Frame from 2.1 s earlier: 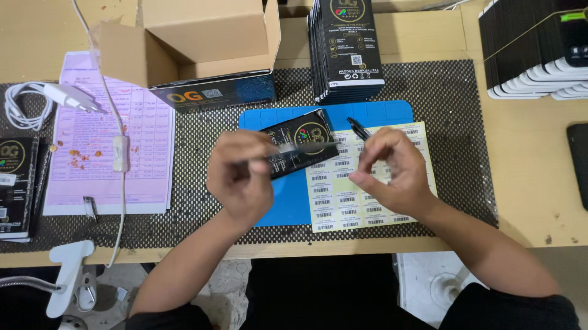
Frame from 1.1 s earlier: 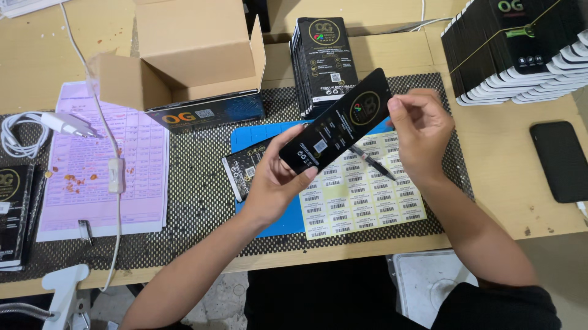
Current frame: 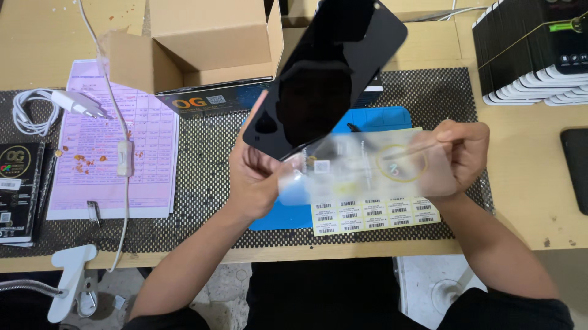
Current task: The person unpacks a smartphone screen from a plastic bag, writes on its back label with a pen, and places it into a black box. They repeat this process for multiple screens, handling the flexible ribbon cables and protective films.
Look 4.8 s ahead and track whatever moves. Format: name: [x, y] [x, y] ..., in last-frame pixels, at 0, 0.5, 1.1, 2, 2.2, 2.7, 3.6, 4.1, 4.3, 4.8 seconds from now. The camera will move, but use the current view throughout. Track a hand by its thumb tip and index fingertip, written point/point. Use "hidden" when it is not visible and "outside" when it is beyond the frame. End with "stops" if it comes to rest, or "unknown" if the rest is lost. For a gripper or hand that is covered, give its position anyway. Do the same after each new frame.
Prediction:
smartphone screen with orange ribbon cable: [323, 75] [349, 88] [347, 95] [345, 126] [347, 166] [338, 163] [332, 168] [331, 164] [333, 162] [341, 136]
clear printed protective film: [366, 169] [359, 172] [331, 177] [356, 127] [359, 154] [340, 149] [334, 152] [333, 153] [334, 151] [355, 138]
left hand: [299, 159]/[261, 99] [308, 171]/[288, 111] [302, 174]/[284, 112] [315, 164]/[315, 116] [317, 176]/[331, 160] [290, 132]/[309, 145] [285, 128]/[297, 148] [288, 128]/[304, 142] [288, 128]/[301, 149] [303, 136]/[321, 130]
right hand: [431, 142]/[443, 142] [419, 146]/[430, 142] [388, 171]/[386, 172] [420, 118]/[420, 128] [415, 118]/[416, 131] [424, 136]/[422, 142] [406, 152]/[407, 156] [410, 153]/[410, 157] [412, 147]/[410, 153] [427, 131]/[425, 135]

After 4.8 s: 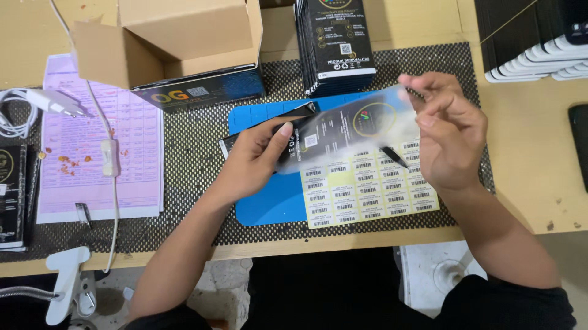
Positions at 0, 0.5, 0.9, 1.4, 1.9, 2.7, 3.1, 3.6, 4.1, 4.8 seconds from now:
smartphone screen with orange ribbon cable: [331, 126] [330, 86] [325, 76] [333, 92] [334, 98] [335, 103] [344, 109] [351, 127] [365, 171] [281, 110]
clear printed protective film: [345, 128] [347, 139] [354, 150] [349, 118] [334, 101] [335, 103] [344, 109] [351, 127] hidden hidden
left hand: [289, 129]/[310, 121] [289, 146]/[286, 101] [283, 159]/[276, 98] [304, 146]/[294, 103] [296, 142]/[292, 105] [300, 148]/[298, 108] [309, 152]/[307, 113] [301, 160]/[306, 122] [308, 167]/[346, 154] [270, 127]/[278, 114]
right hand: [422, 118]/[420, 122] [433, 129]/[431, 125] [433, 133]/[442, 117] [434, 109]/[433, 112] [461, 78]/[452, 73] [347, 149]/[331, 124] [440, 84]/[423, 40] [400, 103]/[423, 91] [391, 156]/[408, 143] [354, 169]/[355, 166]

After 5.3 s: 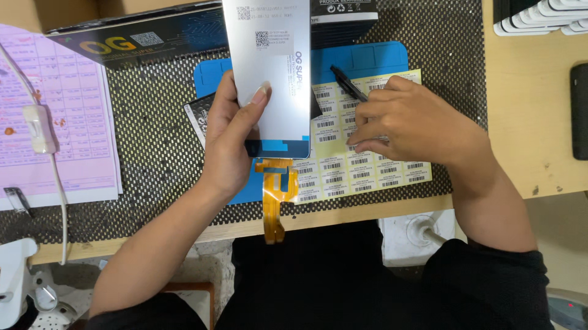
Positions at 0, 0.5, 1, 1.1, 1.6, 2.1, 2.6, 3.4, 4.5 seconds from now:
smartphone screen with orange ribbon cable: [271, 66] [272, 68] [276, 71] [278, 71] [275, 59] [315, 93] [333, 115] [302, 132] [323, 136]
black pen: [358, 93] [358, 93] [358, 93] [358, 93] [358, 93] [358, 93] hidden hidden [409, 77]
small white barcode sticker: [353, 148] [353, 148] [353, 148] [353, 148] [353, 148] [372, 114] [338, 116] [313, 133] [324, 131]
left hand: [260, 92]/[267, 72] [263, 93]/[266, 74] [267, 97]/[270, 77] [267, 96]/[270, 75] [266, 91]/[270, 68] [313, 135]/[312, 94] [333, 155]/[335, 129] [306, 120]/[307, 94] [305, 115]/[307, 123]
right hand: [351, 152]/[358, 143] [357, 142]/[345, 138] [360, 139]/[349, 141] [354, 144]/[349, 142] [369, 158]/[343, 145] [370, 111]/[366, 109] [349, 115]/[346, 73] [327, 134]/[330, 92] [354, 121]/[378, 97]

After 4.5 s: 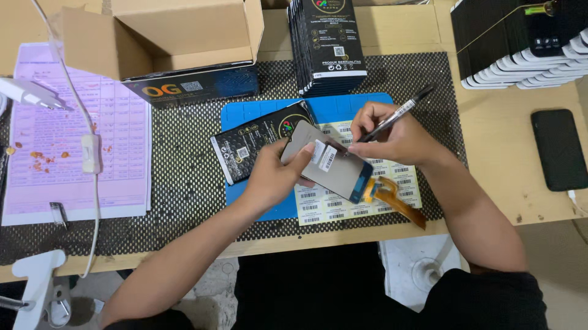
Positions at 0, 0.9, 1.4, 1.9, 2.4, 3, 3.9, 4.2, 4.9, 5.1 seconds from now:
smartphone screen with orange ribbon cable: [326, 162] [324, 174] [324, 173] [324, 172] [324, 173] [325, 173] [305, 149] [341, 99] [361, 84] [362, 82]
black pen: [393, 116] [370, 140] [369, 143] [370, 143] [372, 141] [381, 138] [349, 147] hidden hidden hidden
small white barcode sticker: [327, 159] [318, 167] [316, 167] [316, 167] [316, 168] [318, 167] [306, 148] [350, 110] [361, 95] [365, 90]
left hand: [312, 145]/[313, 153] [296, 161]/[292, 141] [295, 163]/[292, 143] [295, 161]/[292, 143] [296, 162]/[293, 143] [307, 186]/[293, 143] [293, 124]/[267, 102] [298, 176]/[301, 122] [332, 170]/[346, 169] [314, 173]/[333, 176]
right hand: [352, 152]/[371, 133] [326, 146]/[340, 155] [325, 145]/[340, 155] [327, 142]/[341, 154] [326, 141]/[341, 151] [332, 138]/[345, 151] [339, 170]/[326, 169] [352, 158]/[342, 150] [356, 151]/[347, 146] [359, 148]/[349, 145]

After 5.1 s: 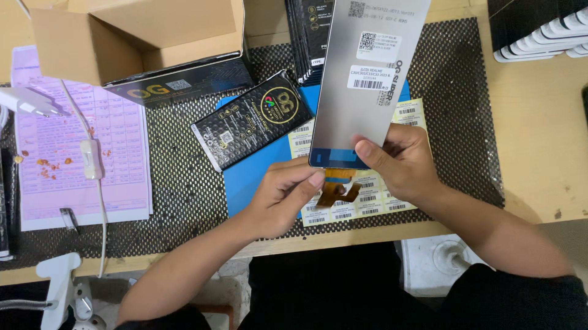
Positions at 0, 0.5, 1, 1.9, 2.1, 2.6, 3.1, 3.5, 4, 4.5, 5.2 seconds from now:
smartphone screen with orange ribbon cable: [366, 68] [358, 78] [378, 73] [452, 25] [459, 19] [440, 35] [431, 50] [394, 59] [337, 97] [318, 163] [333, 134]
small white barcode sticker: [369, 78] [360, 86] [379, 80] hidden hidden hidden hidden [401, 51] [354, 108] [324, 148] [342, 122]
left hand: [312, 176]/[333, 178] [330, 175]/[334, 168] [342, 182]/[342, 176] [335, 178]/[344, 153] [337, 187]/[337, 158] [348, 220]/[359, 209] [348, 222]/[358, 213] [353, 219]/[369, 226] [354, 233]/[358, 233] [332, 228]/[325, 208] [302, 172]/[313, 162]
right hand: [364, 145]/[353, 141] [347, 149]/[340, 147] [361, 147]/[353, 143] [426, 76]/[414, 88] [433, 66]/[422, 73] [425, 74]/[416, 85] [421, 87]/[410, 92] [378, 122]/[388, 147] [369, 165]/[393, 186] [344, 179]/[362, 205] [340, 174]/[327, 153]

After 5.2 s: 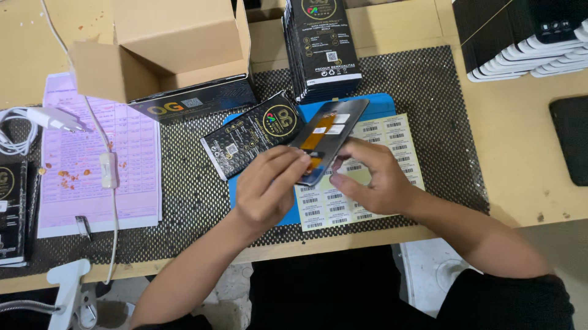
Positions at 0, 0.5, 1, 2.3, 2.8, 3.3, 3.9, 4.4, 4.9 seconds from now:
smartphone screen with orange ribbon cable: [327, 139] [301, 123] [331, 113] [337, 178] [351, 135] [365, 118] [366, 187] [361, 184] [364, 174]
clear printed protective film: hidden [301, 123] [331, 113] hidden hidden hidden hidden hidden hidden
black OG bubble bag: [254, 135] [254, 135] [254, 135] [254, 135] [250, 134] [255, 132] [223, 157] [223, 165] [222, 154]
small white barcode sticker: [334, 129] hidden hidden hidden [361, 144] [377, 126] [384, 194] [373, 192] [373, 181]
left hand: [301, 170]/[311, 161] [253, 131]/[257, 123] [280, 131]/[275, 104] [296, 154]/[308, 167] [288, 158]/[265, 102] [289, 156]/[257, 85] [237, 168]/[222, 184] [267, 137]/[237, 206] [253, 189]/[249, 188]
right hand: [335, 175]/[324, 158] [363, 122]/[378, 76] [386, 110]/[371, 107] [354, 190]/[343, 198] [371, 144]/[366, 142] [384, 125]/[384, 127] [399, 195]/[391, 184] [391, 195]/[382, 180] [391, 185]/[384, 171]

